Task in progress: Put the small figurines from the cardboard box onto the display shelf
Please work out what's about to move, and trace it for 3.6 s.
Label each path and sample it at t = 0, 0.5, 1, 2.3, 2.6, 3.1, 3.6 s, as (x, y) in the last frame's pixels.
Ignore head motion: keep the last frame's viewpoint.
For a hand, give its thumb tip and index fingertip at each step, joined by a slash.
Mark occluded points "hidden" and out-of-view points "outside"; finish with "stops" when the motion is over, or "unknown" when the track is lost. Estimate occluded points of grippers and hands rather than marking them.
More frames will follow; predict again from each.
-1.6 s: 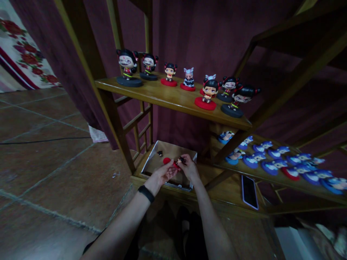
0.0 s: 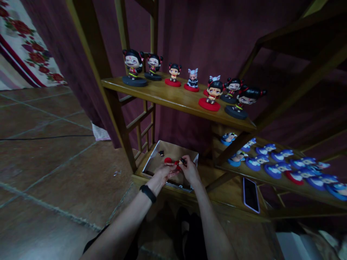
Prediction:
black-haired figurine in orange top: (182, 162) (181, 163) (180, 163) (187, 166) (187, 167) (186, 169) (180, 172)
round red base: (177, 166) (177, 167) (176, 169) hidden hidden hidden (176, 178)
left hand: (178, 166)/(176, 165) (177, 166)/(177, 166) (177, 167)/(175, 166) (180, 170)/(185, 164) (180, 171)/(185, 166) (178, 172)/(183, 166) (180, 182)/(179, 172)
right hand: (181, 165)/(181, 159) (180, 166)/(179, 160) (179, 167)/(177, 161) (184, 169)/(186, 160) (184, 171)/(186, 161) (182, 172)/(184, 162) (182, 179)/(183, 173)

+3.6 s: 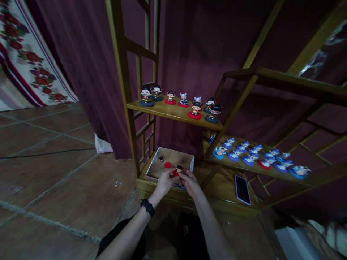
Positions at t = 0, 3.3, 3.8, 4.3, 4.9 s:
black-haired figurine in orange top: (178, 170) hidden hidden hidden (183, 100)
round red base: (176, 174) hidden hidden hidden (182, 108)
right hand: (181, 174)/(181, 170) (199, 204)/(194, 198) stops

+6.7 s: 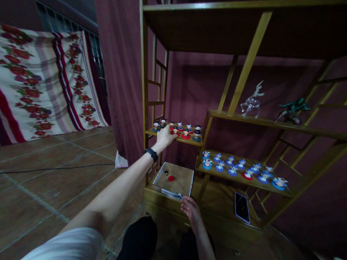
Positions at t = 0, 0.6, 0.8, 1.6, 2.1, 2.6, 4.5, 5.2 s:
small black-haired figurine: (166, 173) (166, 173) (166, 173) (166, 173) (166, 173) (166, 173) (159, 167) (160, 169)
left hand: (177, 135)/(172, 127) (178, 137)/(174, 127) (178, 136)/(174, 126) (177, 135)/(172, 124) (177, 135)/(172, 124) (176, 136)/(171, 125) (159, 170)/(159, 167) (162, 170)/(162, 167)
right hand: (187, 202)/(185, 199) (188, 203)/(186, 199) (188, 203)/(186, 199) (188, 201)/(186, 199) (187, 201)/(186, 199) (187, 201)/(185, 198) (174, 171)/(174, 170) (170, 182)/(171, 177)

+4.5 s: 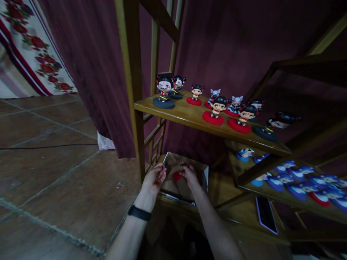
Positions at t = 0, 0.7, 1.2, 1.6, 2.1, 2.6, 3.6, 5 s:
small black-haired figurine: (163, 166) (165, 170) (175, 179) (183, 186) hidden hidden hidden (199, 177)
small round red base: (177, 176) (177, 176) (186, 177) (188, 180) (179, 176) (178, 178) hidden (188, 180)
left hand: (163, 169)/(162, 165) (167, 169)/(166, 165) (176, 174)/(177, 172) (187, 180)/(188, 175) (178, 175)/(178, 173) (177, 176)/(178, 175) (180, 187)/(181, 186) (186, 178)/(188, 177)
right hand: (183, 167)/(182, 165) (176, 180)/(177, 173) (184, 180)/(187, 175) (187, 184)/(189, 178) (195, 199)/(193, 195) (197, 203)/(194, 204) (198, 206)/(196, 208) (199, 178)/(199, 171)

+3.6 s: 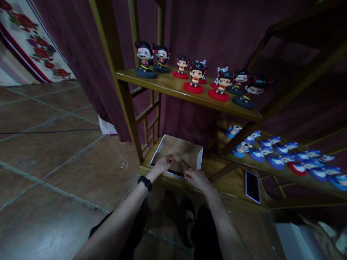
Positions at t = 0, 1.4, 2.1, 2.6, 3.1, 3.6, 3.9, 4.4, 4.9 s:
left hand: (173, 163)/(174, 163) (177, 155)/(180, 154) (177, 154)/(179, 154) (178, 154)/(179, 154) (180, 156)/(179, 156) stops
right hand: (187, 177)/(186, 179) (188, 153)/(190, 148) (184, 156)/(185, 150) (183, 157)/(183, 152) (184, 157)/(186, 152) (185, 158)/(190, 154) (184, 158)/(188, 154) (184, 158)/(188, 154) (183, 158)/(185, 154)

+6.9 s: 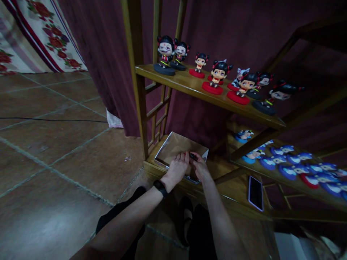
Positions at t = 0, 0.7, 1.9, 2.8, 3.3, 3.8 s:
small black-haired figurine: (193, 157) (193, 156) (185, 153) stops

